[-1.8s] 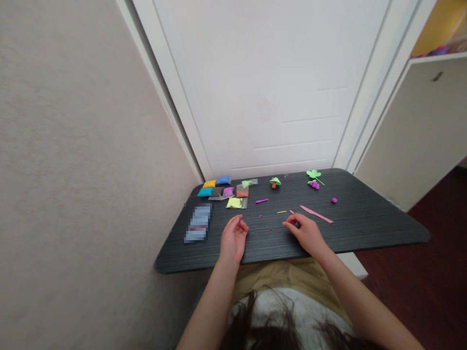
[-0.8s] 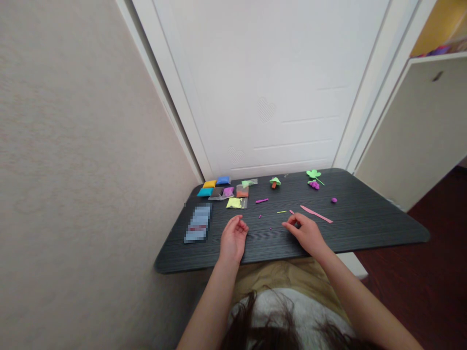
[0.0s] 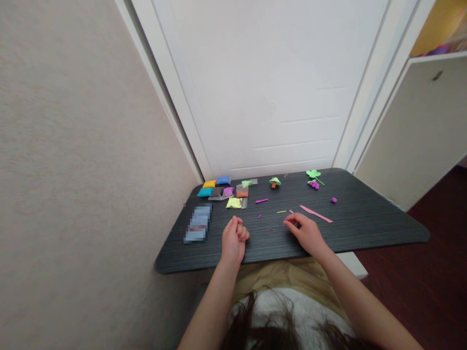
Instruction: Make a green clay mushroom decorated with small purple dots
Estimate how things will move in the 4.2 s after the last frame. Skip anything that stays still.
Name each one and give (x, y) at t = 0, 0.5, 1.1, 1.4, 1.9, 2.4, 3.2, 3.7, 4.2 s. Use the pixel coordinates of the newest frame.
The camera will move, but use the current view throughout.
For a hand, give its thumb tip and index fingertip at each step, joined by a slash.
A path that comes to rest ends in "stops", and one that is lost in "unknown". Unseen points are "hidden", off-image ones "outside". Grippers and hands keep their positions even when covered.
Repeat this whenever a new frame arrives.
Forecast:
left hand: (238, 217)/(242, 222) (245, 220)/(246, 222) (246, 220)/(247, 217) (246, 220)/(247, 218) (244, 220)/(247, 221) (244, 219)/(246, 220) (250, 221)/(252, 229) (262, 228)/(261, 232) (256, 223)/(260, 232)

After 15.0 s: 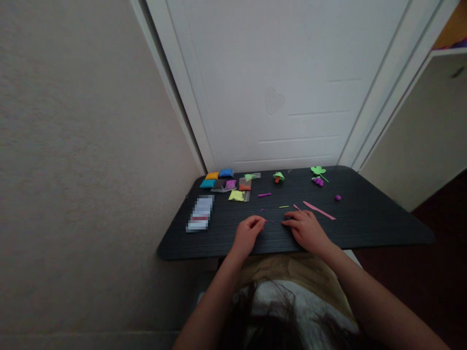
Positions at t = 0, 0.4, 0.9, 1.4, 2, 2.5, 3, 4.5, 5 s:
right hand: (293, 226)/(283, 223) (296, 218)/(289, 215) (279, 203)/(285, 206) (274, 211)/(274, 204) (275, 208)/(278, 210) (279, 200)/(285, 202) (288, 215)/(297, 220) stops

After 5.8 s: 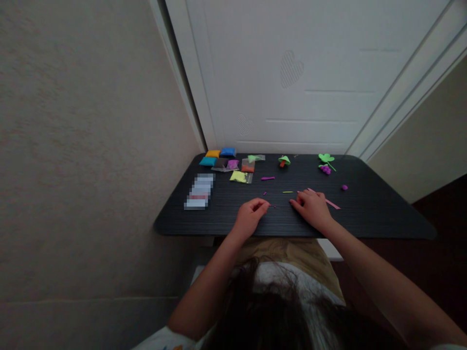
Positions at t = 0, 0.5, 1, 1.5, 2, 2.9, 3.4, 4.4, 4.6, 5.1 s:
right hand: (292, 201)/(300, 206) (291, 202)/(300, 207) (291, 202)/(297, 207) (291, 203)/(292, 197) (291, 205)/(292, 197) (291, 203)/(292, 195) (292, 199)/(293, 191) (295, 201)/(296, 200) (299, 196)/(300, 191) (293, 202)/(294, 201)

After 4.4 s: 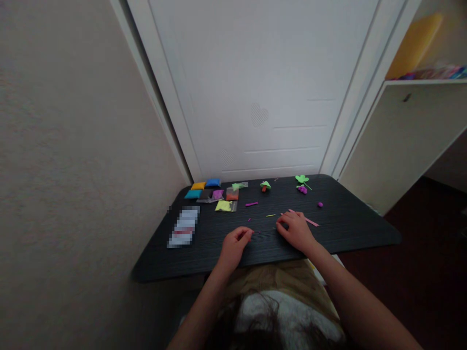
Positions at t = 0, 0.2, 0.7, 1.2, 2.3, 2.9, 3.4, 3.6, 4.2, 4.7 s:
tiny yellow-green clay bit: hidden (274, 228) (274, 228) hidden hidden (273, 220) (272, 226) (271, 227) (261, 230) (254, 232)
left hand: (251, 232)/(253, 236) (253, 233)/(254, 233) (254, 229)/(255, 231) (252, 228)/(253, 230) (255, 220)/(258, 221) (264, 227)/(271, 223) (266, 229)/(272, 228) (266, 229)/(271, 229) (257, 228)/(260, 226) (240, 217)/(254, 210)
right hand: (277, 224)/(279, 223) (281, 219)/(282, 214) (276, 226)/(278, 224) (277, 228)/(275, 229) (275, 216)/(274, 218) (276, 221)/(274, 222) (278, 229)/(276, 229) (276, 232)/(274, 230) (285, 226)/(282, 222) (295, 226)/(293, 225)

